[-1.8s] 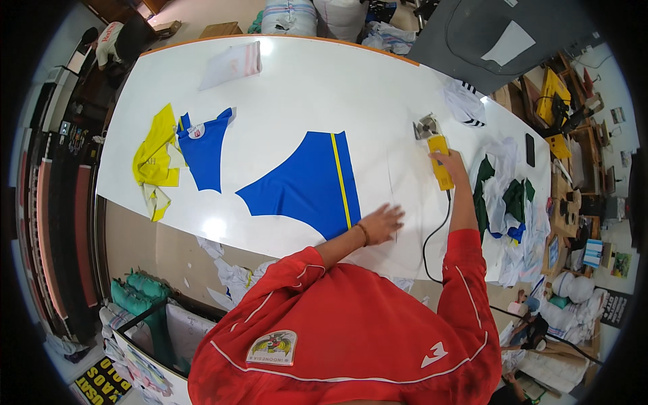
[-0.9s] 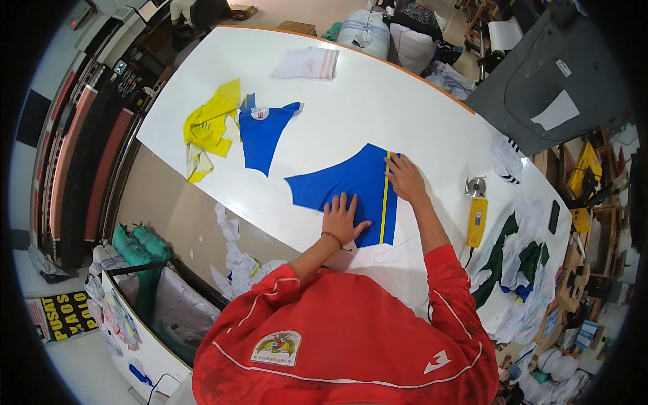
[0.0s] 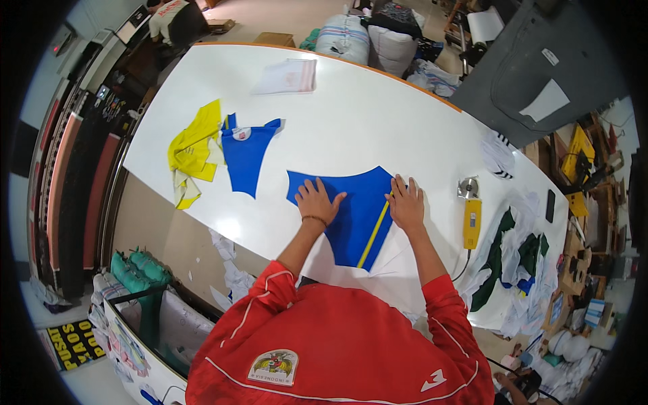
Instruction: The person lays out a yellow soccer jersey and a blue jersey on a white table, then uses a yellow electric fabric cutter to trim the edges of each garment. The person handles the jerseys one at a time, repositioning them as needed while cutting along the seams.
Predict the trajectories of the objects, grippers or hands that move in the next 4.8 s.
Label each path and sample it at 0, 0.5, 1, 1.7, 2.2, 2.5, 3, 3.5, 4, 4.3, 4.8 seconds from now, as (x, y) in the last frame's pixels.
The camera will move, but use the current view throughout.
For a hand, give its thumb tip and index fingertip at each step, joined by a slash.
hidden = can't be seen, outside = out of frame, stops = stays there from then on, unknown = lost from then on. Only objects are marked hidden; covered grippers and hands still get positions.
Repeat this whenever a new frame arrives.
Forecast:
plain blue sleeve panel with yellow stripe: (350, 213) (394, 195) (386, 207) stops
blue sleeve panel with white logo: (246, 152) (246, 152) (246, 152) (263, 194) (272, 198) (325, 245) (389, 212) (420, 151) (397, 187) (392, 200) (387, 207)
left hand: (347, 196)/(323, 177) (377, 215)/(376, 187) (285, 190)/(269, 176) (287, 203)/(280, 205) (317, 187)/(315, 186) (328, 243)/(330, 243) (339, 138)/(342, 136) (362, 143)/(367, 140) (348, 206)/(346, 196) (344, 221)/(342, 212) (335, 228)/(339, 215)
right hand: (388, 196)/(395, 180) (379, 280)/(386, 261) (402, 283)/(409, 279) (385, 249)/(392, 241) (372, 247)/(382, 232) (361, 239)/(359, 215) (429, 193)/(430, 186) (458, 181)/(459, 172) (421, 220)/(428, 214) (422, 235)/(430, 226) (417, 242)/(427, 231)

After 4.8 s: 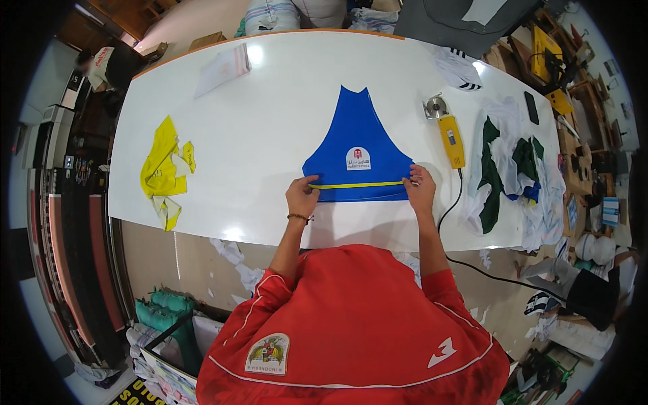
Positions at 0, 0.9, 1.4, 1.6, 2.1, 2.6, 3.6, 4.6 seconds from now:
plain blue sleeve panel with yellow stripe: (360, 198) hidden hidden hidden (358, 144) (360, 129) (357, 181) (355, 176)
blue sleeve panel with white logo: (357, 152) (361, 155) (363, 158) (361, 176) (357, 121) (346, 143) (324, 188) (316, 168)
left hand: (316, 190)/(315, 177) (315, 182)/(313, 175) (323, 188)/(314, 187) (320, 197)/(313, 195) (311, 122)/(305, 120) (333, 161)/(339, 152) (318, 160)/(317, 156) (342, 206)/(341, 193)
right hand: (404, 180)/(410, 166) (409, 186)/(417, 173) (405, 190)/(414, 190) (406, 203)/(414, 202) (407, 125)/(410, 118) (378, 164)/(377, 151) (382, 167)/(384, 164) (372, 192)/(375, 181)

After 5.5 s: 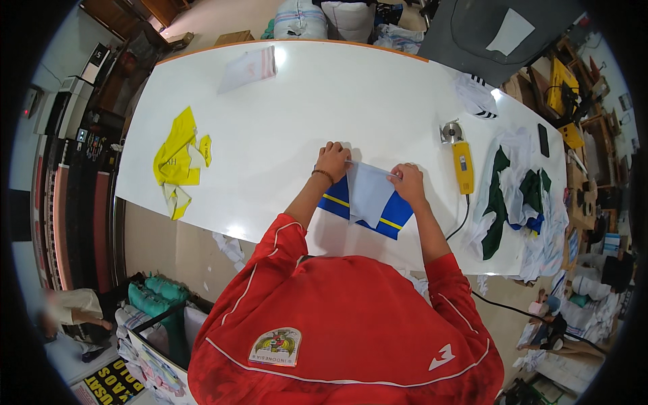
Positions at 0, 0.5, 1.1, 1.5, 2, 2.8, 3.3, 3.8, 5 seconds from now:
plain blue sleeve panel with yellow stripe: (369, 192) (364, 191) (365, 196) (349, 186) (367, 140) (407, 116) stops
yellow jersey front panel with SHURFAH logo: (178, 143) (178, 143) (178, 143) (178, 143) (193, 153) (293, 170) (309, 178) (351, 218) (299, 109)
left hand: (350, 167)/(348, 157) (335, 191)/(339, 189) (350, 183)/(348, 175) (270, 159)/(261, 151) (248, 161)/(247, 163) (324, 193)/(321, 183) (272, 207)/(267, 207) (314, 242)/(309, 220) (234, 138)/(239, 129)
right hand: (391, 179)/(395, 172) (381, 216)/(382, 212) (391, 195)/(393, 190) (382, 173)/(383, 169) (384, 120)/(383, 107) (379, 216)/(370, 205) (351, 236)/(349, 221) (323, 247)/(310, 237) (403, 144)/(393, 129)

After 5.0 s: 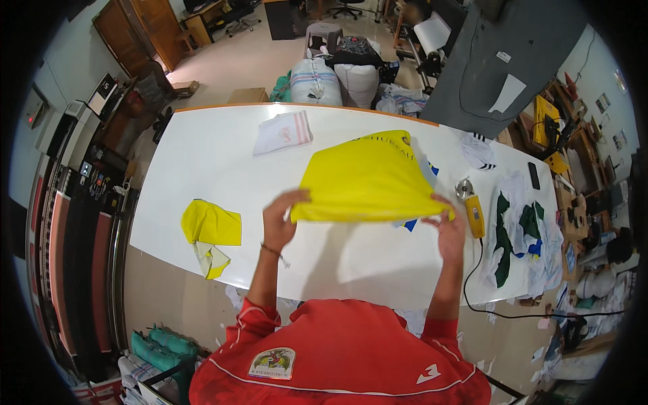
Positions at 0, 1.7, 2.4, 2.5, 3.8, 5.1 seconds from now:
yellow jersey front panel with SHURFAH logo: (367, 182) (350, 222) (350, 222) (350, 222) (372, 214) (407, 228)
yellow jersey back panel with KANEZ 7: (210, 233) (257, 259) (284, 193) (282, 188) (288, 210) (277, 234)
left hand: (299, 205)/(306, 197) (292, 239)/(288, 223) (216, 142)/(222, 130) (212, 135)/(218, 123) (263, 278)/(265, 269) (410, 247)/(379, 207)
right hand: (442, 206)/(433, 195) (293, 230)/(292, 222) (325, 113)/(323, 111) (327, 109)/(324, 106) (405, 256)/(417, 251) (438, 247)/(447, 237)

